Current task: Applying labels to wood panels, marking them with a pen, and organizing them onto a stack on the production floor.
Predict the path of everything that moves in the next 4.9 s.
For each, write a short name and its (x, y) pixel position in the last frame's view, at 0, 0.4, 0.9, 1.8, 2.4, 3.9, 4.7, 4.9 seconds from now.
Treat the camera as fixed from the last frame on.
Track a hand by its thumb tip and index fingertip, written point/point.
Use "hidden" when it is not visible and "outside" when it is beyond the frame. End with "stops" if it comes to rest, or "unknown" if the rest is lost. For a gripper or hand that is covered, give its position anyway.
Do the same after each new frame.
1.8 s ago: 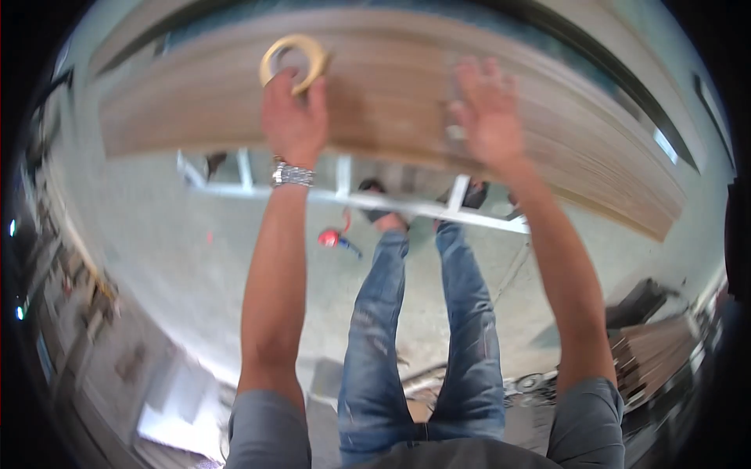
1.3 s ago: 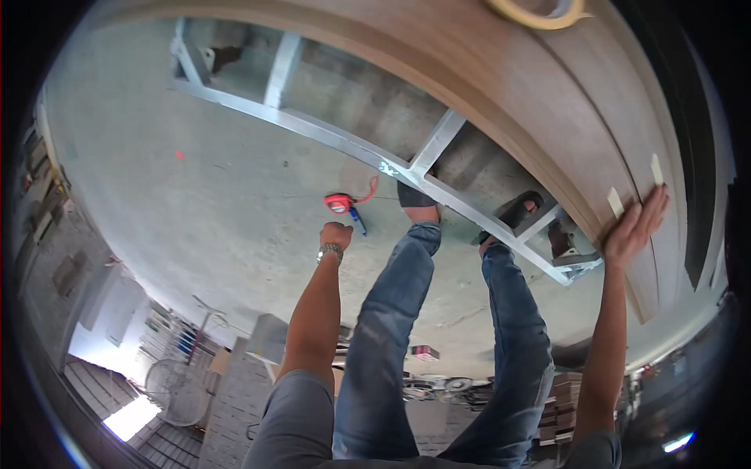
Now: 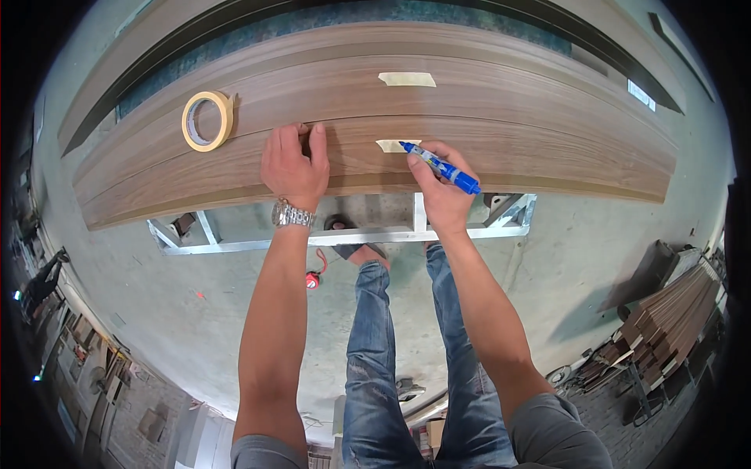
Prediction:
blue marker pen: (442, 168) (433, 182) (433, 189) (441, 187) (458, 119) (457, 125) (466, 132) (458, 132)
left hand: (322, 126)/(306, 131) (310, 117)/(299, 136) stops
right hand: (412, 156)/(419, 150) (402, 163)/(412, 155) (403, 165)/(412, 158) (408, 164)/(419, 155) (412, 92)/(422, 84) (410, 89)/(422, 83) (423, 92)/(433, 87) (416, 94)/(427, 88)

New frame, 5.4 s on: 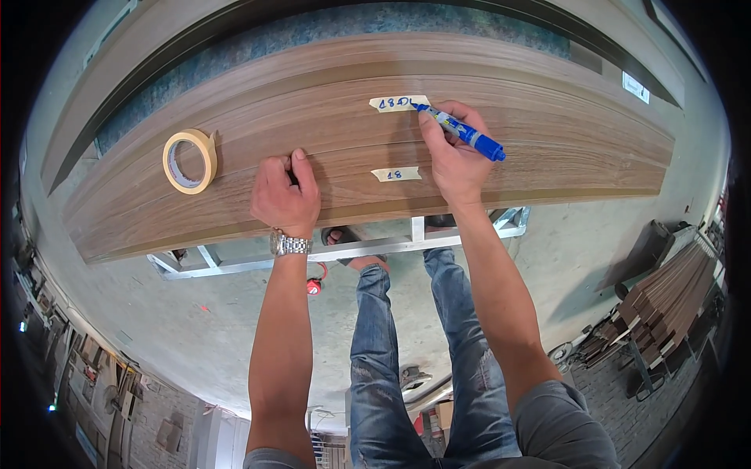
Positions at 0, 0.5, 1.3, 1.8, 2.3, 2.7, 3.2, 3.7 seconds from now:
masking tape roll: (189, 162) (189, 162) (189, 162) (189, 162) (296, 127) (318, 284) (348, 266) (348, 266)
blue marker pen: (461, 131) (465, 130) (499, 204) (372, 288) (259, 169) (389, 254) (386, 287) (334, 287)
right hand: (422, 114)/(434, 107) (429, 111)/(444, 105) (452, 200)/(458, 186) (387, 311)/(397, 302) (258, 233)/(258, 221) (391, 293)/(403, 284) (397, 312)/(401, 301) (531, 282)/(533, 270)

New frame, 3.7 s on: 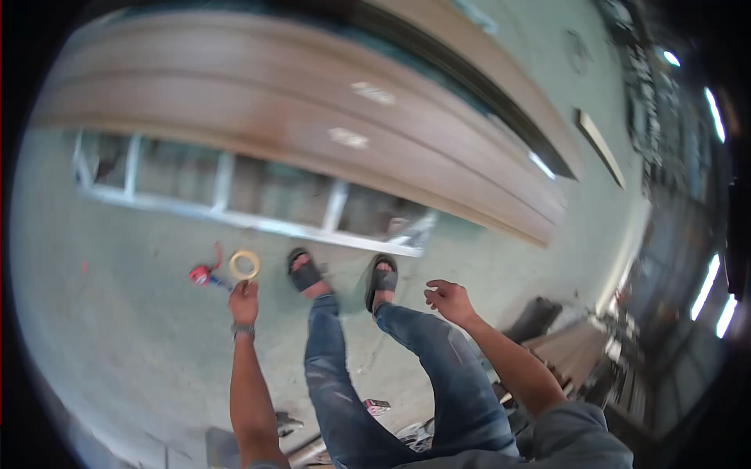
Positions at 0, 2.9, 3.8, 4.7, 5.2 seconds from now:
wood panel with short label: (311, 127) (459, 447) (534, 451) (512, 429) (529, 424)
left hand: (265, 282)/(257, 279) (440, 468)/(440, 413) (566, 437)/(555, 427) (524, 433)/(517, 422) (529, 412)/(524, 404)
right hand: (432, 295)/(434, 288) (586, 434)/(583, 428) outside unknown

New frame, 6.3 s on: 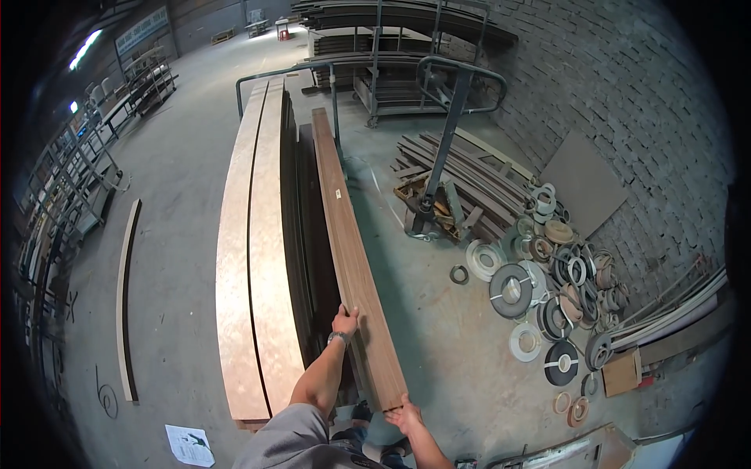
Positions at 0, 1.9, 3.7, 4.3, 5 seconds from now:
wood panel with short label: (349, 240) (345, 267) stops
left hand: (351, 309)/(340, 305) outside outside outside unknown

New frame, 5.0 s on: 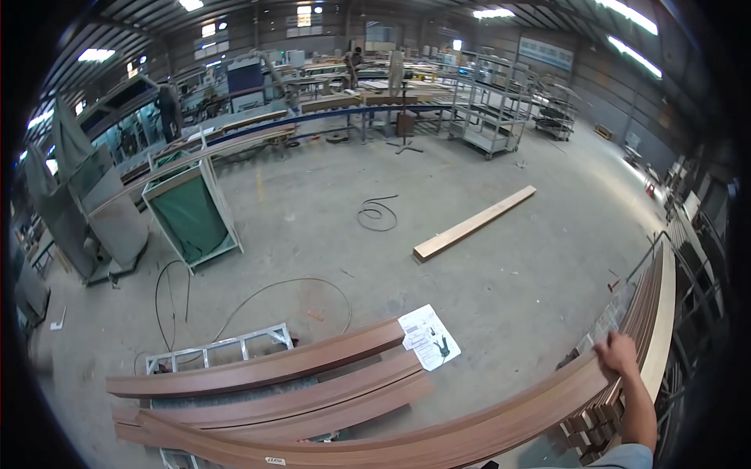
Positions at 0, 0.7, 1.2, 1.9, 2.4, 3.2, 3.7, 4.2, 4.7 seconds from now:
wood panel with long label: (323, 455) outside (552, 412) (643, 418) (634, 436) (638, 402) (642, 384) (643, 377) (643, 377)
left hand: (281, 413)/(292, 404) outside (632, 431)/(642, 430) (660, 424)/(655, 438) (645, 445)/(631, 448) (647, 406)/(640, 400) (649, 400)/(645, 395) (645, 425)/(641, 422) (639, 452)/(634, 451)
right hand: (604, 343)/(611, 342) outside unknown

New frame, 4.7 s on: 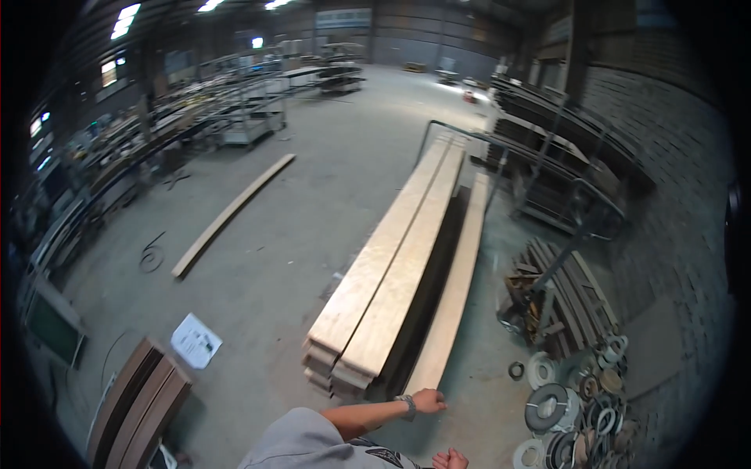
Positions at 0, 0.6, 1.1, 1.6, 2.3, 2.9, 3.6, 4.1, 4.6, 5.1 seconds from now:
unlabeled brown wood panel: (117, 393) (117, 393) (117, 393) (117, 393) (117, 393) (117, 393) (119, 381) (123, 390) (108, 409) (121, 412)
left hand: (446, 408)/(441, 404) outside outside outside outside (128, 461)/(134, 467) (124, 400)/(136, 405) (128, 414)/(137, 414) (116, 435)/(124, 436) (120, 440)/(125, 439)
right hand: (449, 454)/(444, 455) (396, 455)/(396, 456) outside outside (163, 440)/(165, 439) (132, 421)/(134, 421) (154, 337)/(161, 333) (168, 347)/(174, 352) (163, 352)/(169, 356) (184, 362)/(189, 362)

